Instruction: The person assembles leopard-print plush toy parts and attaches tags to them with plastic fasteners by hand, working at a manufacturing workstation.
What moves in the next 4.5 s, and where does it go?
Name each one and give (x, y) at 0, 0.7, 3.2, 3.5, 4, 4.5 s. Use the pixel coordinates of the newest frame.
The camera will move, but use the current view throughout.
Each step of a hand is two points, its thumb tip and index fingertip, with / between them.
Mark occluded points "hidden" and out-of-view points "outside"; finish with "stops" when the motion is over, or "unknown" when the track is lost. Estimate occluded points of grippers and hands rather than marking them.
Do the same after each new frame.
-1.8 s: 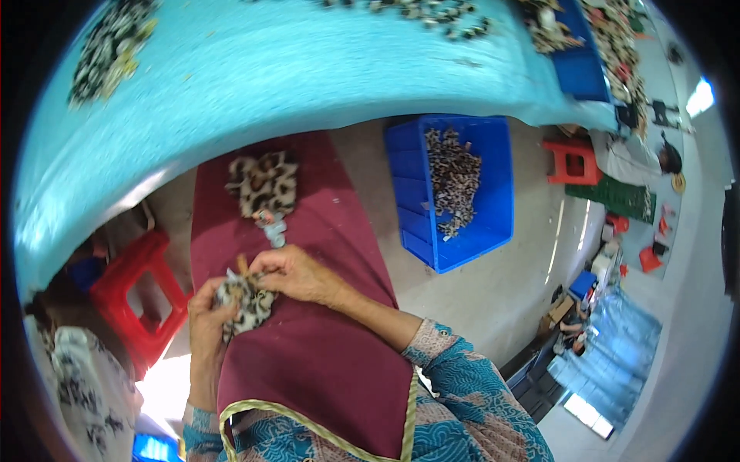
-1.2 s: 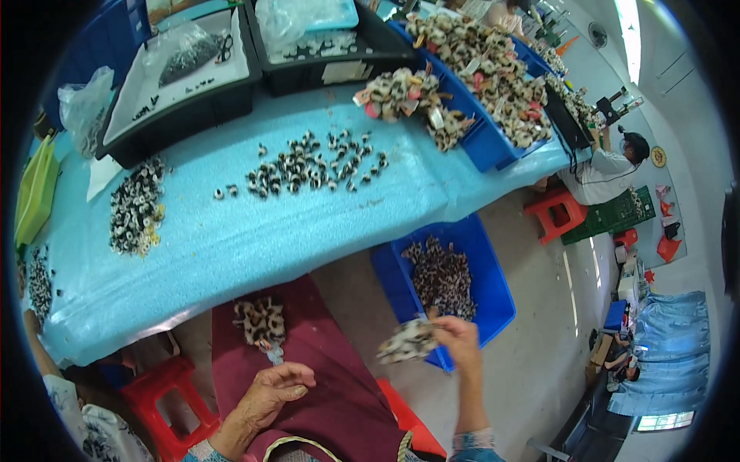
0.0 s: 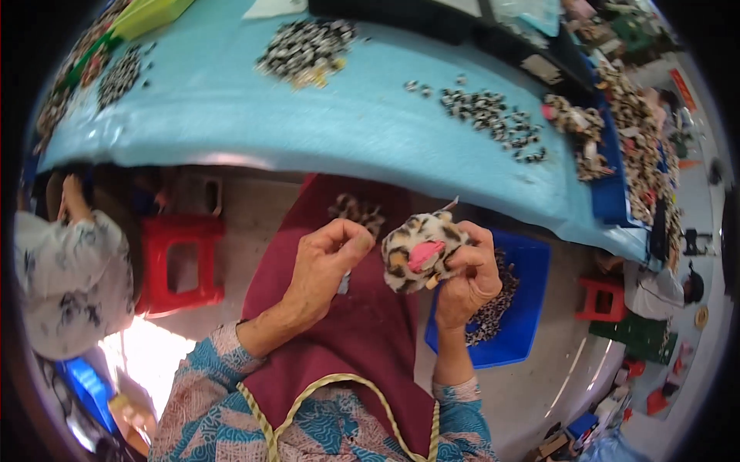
leopard-print plush piece with pink patch and tags: (421, 252) (330, 255) (342, 293) (340, 298) (336, 305) (331, 307)
left hand: (363, 240)/(369, 241) (319, 262)/(325, 243) (324, 300)/(321, 293) (329, 297)/(327, 297) (323, 298)/(322, 311) (317, 301)/(326, 310)
right hand: (450, 257)/(451, 259) (343, 306)/(341, 293) (339, 297)/(343, 287) (330, 307)/(337, 295) (325, 310)/(337, 301) (332, 314)/(342, 303)

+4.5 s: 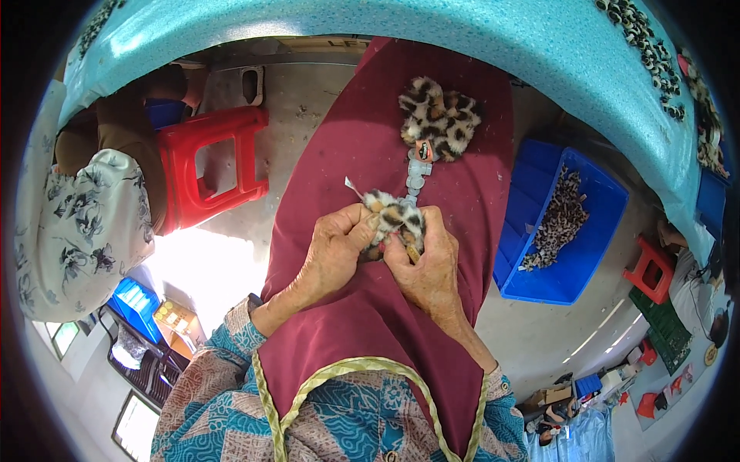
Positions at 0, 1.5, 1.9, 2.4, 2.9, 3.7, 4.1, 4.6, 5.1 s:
leopard-print plush piece with pink patch and tags: (392, 225) (394, 209) (391, 216) (397, 211) (401, 207) (388, 249) (406, 240) (398, 251) (404, 246)
left hand: (374, 217)/(386, 227) (379, 231)/(383, 213) (381, 249)/(379, 235) (381, 225)/(384, 204) (387, 235)/(386, 188) (398, 243)/(409, 235) (399, 211)/(421, 214) (402, 214)/(420, 220) (406, 208)/(422, 217)
right hand: (393, 234)/(408, 221) (400, 223)/(395, 210) (394, 228)/(396, 218) (404, 212)/(397, 199) (414, 216)/(409, 193) (412, 229)/(408, 224) (436, 221)/(438, 217) (455, 215)/(436, 216) (434, 215)/(431, 207)

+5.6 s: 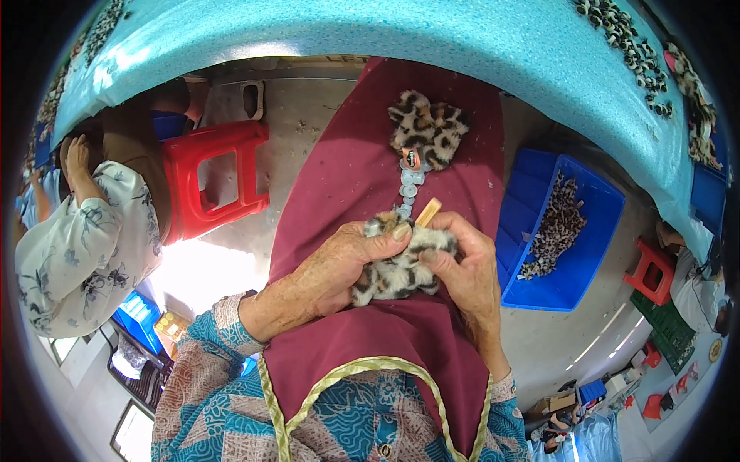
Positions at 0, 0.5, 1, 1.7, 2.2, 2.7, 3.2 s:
leopard-print plush piece with pink patch and tags: (400, 260) (406, 260) (372, 220) (370, 215) (378, 215) (376, 220) (386, 235)
small black plastic toy eye: hidden hidden hidden (563, 32) (406, 218) (396, 224) hidden
left hand: (402, 224)/(417, 233) (402, 231)/(420, 237) (369, 195)/(386, 196) (356, 189)/(374, 183) (370, 187)/(387, 190) (386, 215)/(387, 208) (388, 253)/(391, 226)
right hand: (419, 251)/(424, 231) (431, 243)/(425, 232) (587, 111)/(586, 100) (577, 40)/(578, 25) (413, 223)/(409, 204) (400, 228)/(399, 215) (407, 242)/(405, 234)

